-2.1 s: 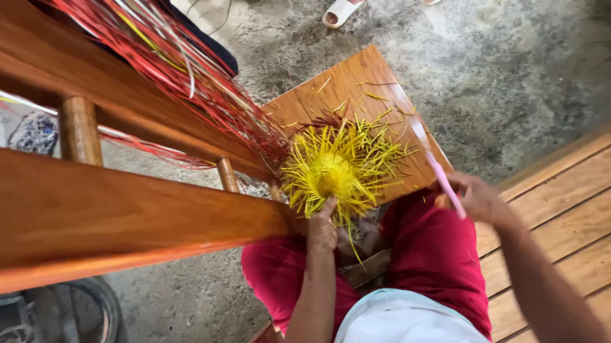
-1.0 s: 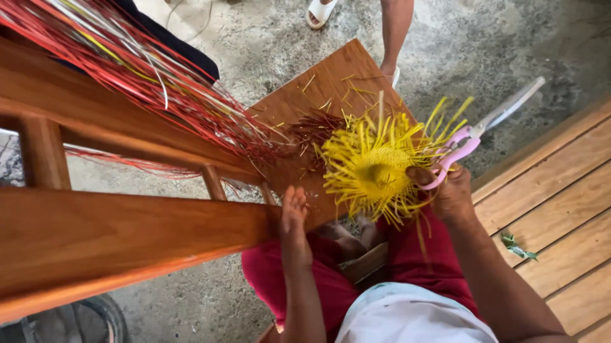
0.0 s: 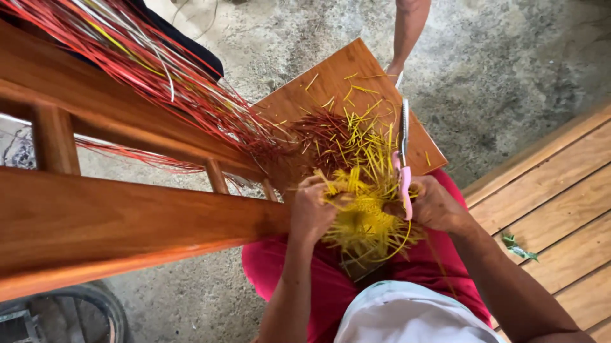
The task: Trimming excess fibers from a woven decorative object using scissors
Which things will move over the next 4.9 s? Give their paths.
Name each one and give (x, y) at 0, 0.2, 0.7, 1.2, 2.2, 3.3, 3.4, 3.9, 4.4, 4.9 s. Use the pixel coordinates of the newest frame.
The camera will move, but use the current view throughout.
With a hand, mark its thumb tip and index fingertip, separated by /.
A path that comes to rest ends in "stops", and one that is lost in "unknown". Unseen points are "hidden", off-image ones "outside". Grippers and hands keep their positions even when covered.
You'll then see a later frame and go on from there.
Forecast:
small yellow woven straw hat with fringe: (364, 217) (369, 218) (368, 218) (357, 217) (360, 224) (350, 218) (352, 219) (358, 226) stops
pink-handled scissors: (402, 162) (409, 164) (416, 168) (423, 166) (410, 169) (411, 173) (410, 175) (415, 183) stops
left hand: (345, 195)/(340, 191) (287, 167)/(281, 159) (350, 200)/(326, 179) (336, 187)/(318, 176) (353, 199)/(332, 196) (330, 194)/(319, 188) (351, 205)/(350, 198) (345, 204)/(330, 186) (355, 205)/(341, 189) (356, 204)/(342, 187)
right hand: (388, 217)/(397, 206) (395, 215)/(403, 209) (384, 216)/(395, 209) (381, 214)/(386, 209) (381, 219)/(379, 206) (370, 218)/(377, 216) (364, 216)/(374, 214) (371, 225)/(378, 220) (376, 220)/(383, 210) (369, 225)/(380, 216)

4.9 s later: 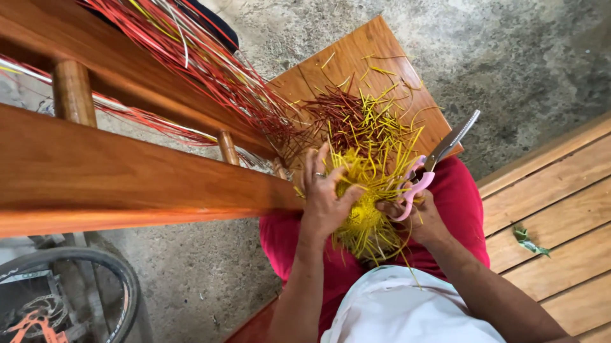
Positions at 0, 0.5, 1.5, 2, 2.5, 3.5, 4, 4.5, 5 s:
left hand: (365, 184)/(351, 168) (347, 169)/(350, 164) (362, 185)/(341, 176) (363, 192)/(352, 178) (372, 188)/(345, 186) (372, 190)/(348, 171) (367, 185)/(360, 167) (368, 191)/(356, 177) (367, 180)/(362, 172)
right hand: (377, 207)/(388, 199) (385, 205)/(391, 197) (381, 203)/(388, 186) (377, 207)/(384, 194) (382, 205)/(387, 190) (382, 208)/(389, 192) (376, 200)/(386, 197) (376, 206)/(385, 204) (375, 207)/(383, 203)

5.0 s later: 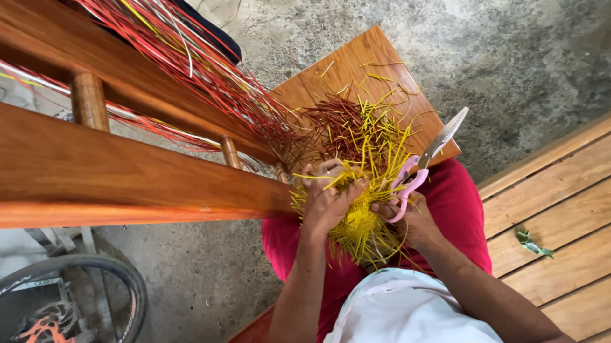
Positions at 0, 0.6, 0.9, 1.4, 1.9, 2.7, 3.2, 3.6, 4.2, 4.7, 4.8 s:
small yellow woven straw hat with fringe: (358, 214) (354, 214) (353, 212) (343, 199) (335, 196) (336, 192) (334, 194) (337, 195) stops
pink-handled scissors: (423, 162) (415, 167) (409, 169) (411, 165) (379, 159) (389, 153) (388, 159) (385, 158) (383, 161) stops
left hand: (364, 181)/(360, 174) (359, 172)/(368, 175) (352, 180)/(360, 168) (355, 154)/(353, 154) (359, 156)/(358, 173) (352, 152)/(354, 161) (347, 152)/(349, 161) (352, 152)/(352, 163) (356, 157)/(356, 162) stops
right hand: (375, 208)/(382, 205) (366, 212)/(375, 210) (367, 216)/(371, 206) (436, 215)/(449, 198) (404, 200)/(409, 186) (413, 192)/(419, 178) (414, 197)/(427, 185) (410, 196)/(396, 177) (407, 199)/(407, 187) (405, 194)/(423, 189) (405, 194)/(422, 188)

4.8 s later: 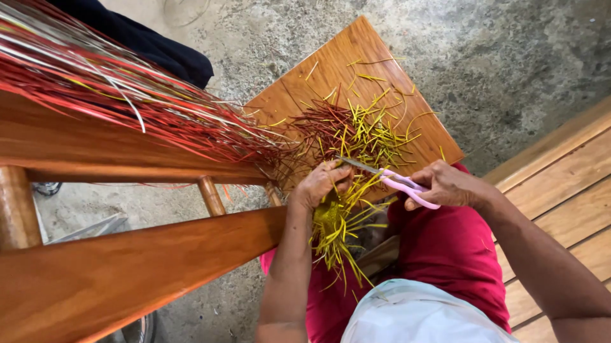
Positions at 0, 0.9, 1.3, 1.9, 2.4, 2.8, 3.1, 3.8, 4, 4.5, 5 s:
small yellow woven straw hat with fringe: (336, 215) (338, 221) (352, 206) (356, 219) (359, 219) (355, 218) (361, 216) (366, 226) (372, 228) (369, 234) (366, 233)
pink-handled scissors: (381, 173) (389, 159) (466, 141) (333, 168) (424, 148) (420, 153) (420, 146) (412, 149) (410, 150) (407, 154) (413, 147)
left hand: (352, 169)/(352, 177) (353, 163)/(355, 171) (325, 148)/(334, 153) (334, 179)/(333, 188) (317, 173)/(326, 175) (312, 173)/(320, 174) (314, 178)/(322, 178) (351, 212)/(339, 192) (362, 214)/(346, 198) (363, 208)/(350, 204) (354, 200)/(346, 190)
right hand: (408, 207)/(427, 199) (407, 196)/(417, 195) (420, 198)/(428, 183) (366, 195)/(375, 189) (396, 217)/(394, 192) (385, 224)/(385, 196) (386, 205)/(398, 197) (384, 212)/(396, 203) (382, 213)/(390, 201) (376, 218)/(393, 211) (379, 211)/(385, 195)

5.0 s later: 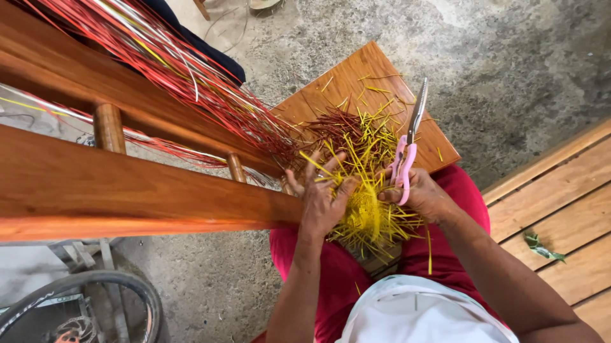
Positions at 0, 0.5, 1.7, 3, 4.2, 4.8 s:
small yellow woven straw hat with fringe: (366, 212) (366, 210) (367, 209) (370, 218) (335, 195) (333, 191)
pink-handled scissors: (410, 140) (413, 140) (410, 141) (420, 151) (393, 155) (384, 163)
left hand: (355, 174)/(350, 173) (358, 192)/(353, 189) (355, 200)/(346, 192) (357, 194)/(356, 184) (333, 158)/(330, 154) (341, 151)/(342, 147)
right hand: (379, 196)/(385, 182) (378, 196)/(385, 183) (372, 192)/(375, 175) (374, 195)/(383, 192) (395, 206)/(397, 190) (401, 201)/(411, 192)

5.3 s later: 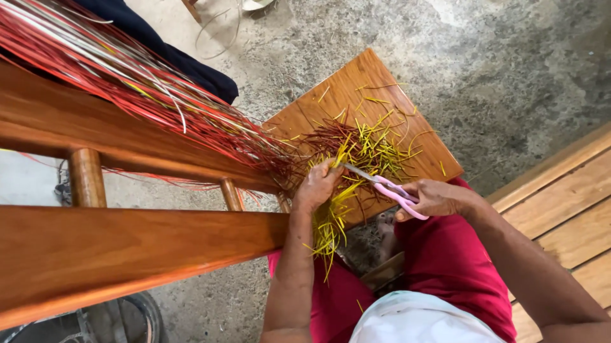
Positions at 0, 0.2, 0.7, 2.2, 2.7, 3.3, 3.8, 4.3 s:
small yellow woven straw hat with fringe: (329, 210) (329, 212) (329, 212) (351, 200) (359, 189) (375, 201) (378, 208) (376, 218)
pink-handled scissors: (374, 180) (372, 178) (370, 178) (435, 162) (428, 158) (456, 147) (453, 152) (423, 166)
left hand: (340, 166)/(343, 165) (341, 169)/(341, 169) (345, 169)/(339, 177) (312, 152)/(316, 147) (309, 161)/(312, 154) (269, 201)/(280, 206) (313, 200)/(312, 185) (365, 213)/(335, 197)
right hand: (393, 222)/(404, 210) (391, 218)/(402, 207) (387, 214)/(397, 205) (398, 215)/(404, 192) (386, 205)/(398, 175) (405, 195)/(421, 187) (406, 204)/(430, 199) (396, 213)/(401, 204)

